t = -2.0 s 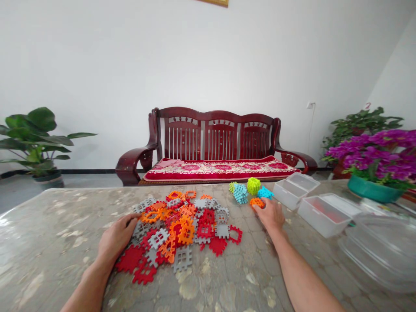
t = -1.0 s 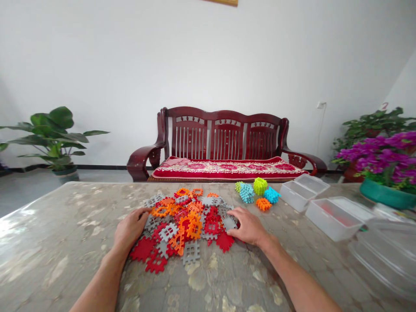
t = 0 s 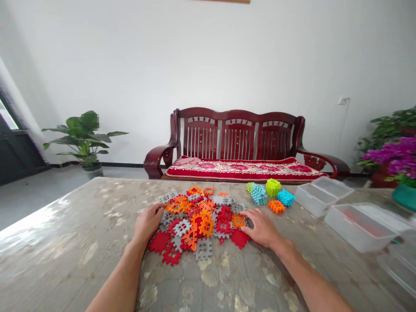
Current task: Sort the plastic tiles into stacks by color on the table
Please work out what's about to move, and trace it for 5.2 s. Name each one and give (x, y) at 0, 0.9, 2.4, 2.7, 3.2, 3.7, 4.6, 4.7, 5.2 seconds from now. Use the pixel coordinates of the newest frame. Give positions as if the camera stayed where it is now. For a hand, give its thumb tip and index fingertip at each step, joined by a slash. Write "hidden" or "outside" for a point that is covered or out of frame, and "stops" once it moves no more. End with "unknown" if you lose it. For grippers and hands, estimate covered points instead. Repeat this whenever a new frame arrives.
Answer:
orange window tile: (239, 221) (242, 220) (270, 203) (276, 203) stops
light orange lattice tile: (224, 195) (224, 195) (224, 195) (224, 195) (224, 195) (224, 195) (223, 194) (223, 193) (250, 197)
right hand: (243, 227)/(239, 214) (247, 220)/(241, 215) (268, 205)/(274, 196) (276, 206)/(283, 198) (276, 205)/(283, 200) (251, 205)/(247, 200) (227, 196)/(224, 195) (228, 195)/(224, 193) (258, 200)/(253, 199)

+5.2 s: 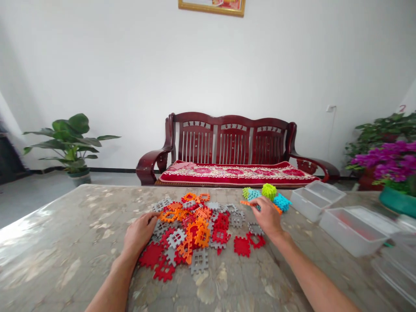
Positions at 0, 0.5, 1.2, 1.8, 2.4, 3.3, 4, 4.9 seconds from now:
light orange lattice tile: (247, 203) (260, 214) (263, 217) stops
orange window tile: hidden (202, 233) (202, 233) (206, 227) (202, 239) (247, 219) (243, 220) (273, 208)
right hand: (255, 206)/(249, 205) (262, 225)/(255, 223) (216, 237)/(212, 224) (211, 233)/(208, 219) (210, 242)/(206, 230) (251, 222)/(246, 210) (249, 229)/(243, 214) (275, 211)/(282, 204)

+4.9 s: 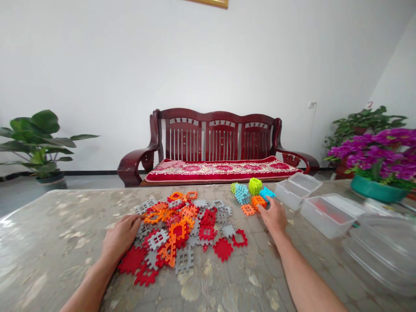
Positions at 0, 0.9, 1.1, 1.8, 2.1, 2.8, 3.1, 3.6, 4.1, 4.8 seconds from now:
stack of light blue tiles: (242, 194) (242, 194) (242, 194) (241, 194) (239, 195) (226, 191) stops
right hand: (261, 204)/(267, 197) (252, 208)/(252, 200) (251, 203)/(255, 186) (242, 203)/(251, 184) (242, 203)/(249, 185) (227, 200)/(234, 186) (225, 197)/(232, 186) (231, 201)/(233, 191) (246, 216)/(241, 207) (230, 212)/(224, 205)

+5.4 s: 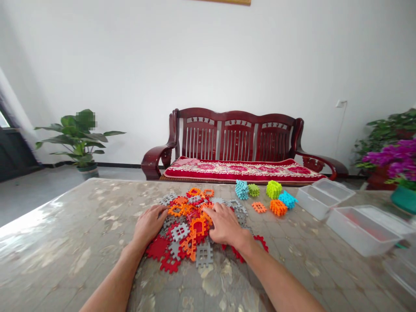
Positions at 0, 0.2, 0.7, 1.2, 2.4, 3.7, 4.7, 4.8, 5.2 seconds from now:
orange cutout tile: (205, 212) (205, 214) (248, 204) (281, 203) (274, 202) stops
orange arch tile: (198, 226) (198, 226) (198, 226) (198, 226) (198, 226) (198, 226) (198, 229) (200, 226) (246, 208)
right hand: (213, 230)/(203, 210) (213, 229)/(204, 214) (247, 210)/(251, 199) (279, 207)/(285, 200) (276, 211)/(283, 205) (270, 203)/(274, 190) (200, 240)/(196, 221) (202, 236)/(199, 218) (249, 202)/(249, 214)

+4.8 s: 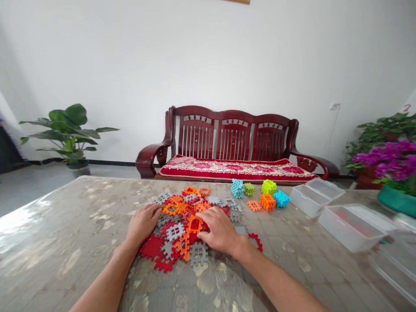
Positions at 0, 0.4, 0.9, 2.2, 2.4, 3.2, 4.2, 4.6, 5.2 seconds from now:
orange arch tile: (195, 224) (241, 206) (242, 211) (240, 211) (242, 207) (267, 200) stops
light orange lattice tile: (202, 206) (202, 206) (202, 206) (202, 206) (202, 206) (202, 206) (201, 209) (216, 217) (214, 220)
right hand: (197, 235)/(194, 217) (244, 201)/(245, 213) (240, 216)/(241, 206) (239, 216)/(242, 202) (242, 212)/(245, 197) (268, 200)/(272, 190) (208, 211)/(199, 205) (227, 222)/(217, 217) (228, 219)/(219, 212)

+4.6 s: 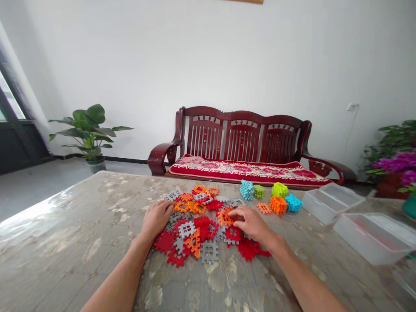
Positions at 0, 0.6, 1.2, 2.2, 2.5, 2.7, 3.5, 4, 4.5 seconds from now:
light orange solid tile: hidden (233, 215) (248, 209) (255, 209) (255, 208) (253, 209) (263, 207) stops
right hand: (237, 222)/(227, 217) (238, 219)/(229, 212) (252, 205)/(249, 199) (261, 211)/(257, 200) (256, 215)/(252, 206) (254, 215)/(251, 205) (262, 210)/(267, 202) (262, 209)/(267, 202) (261, 209)/(262, 202)

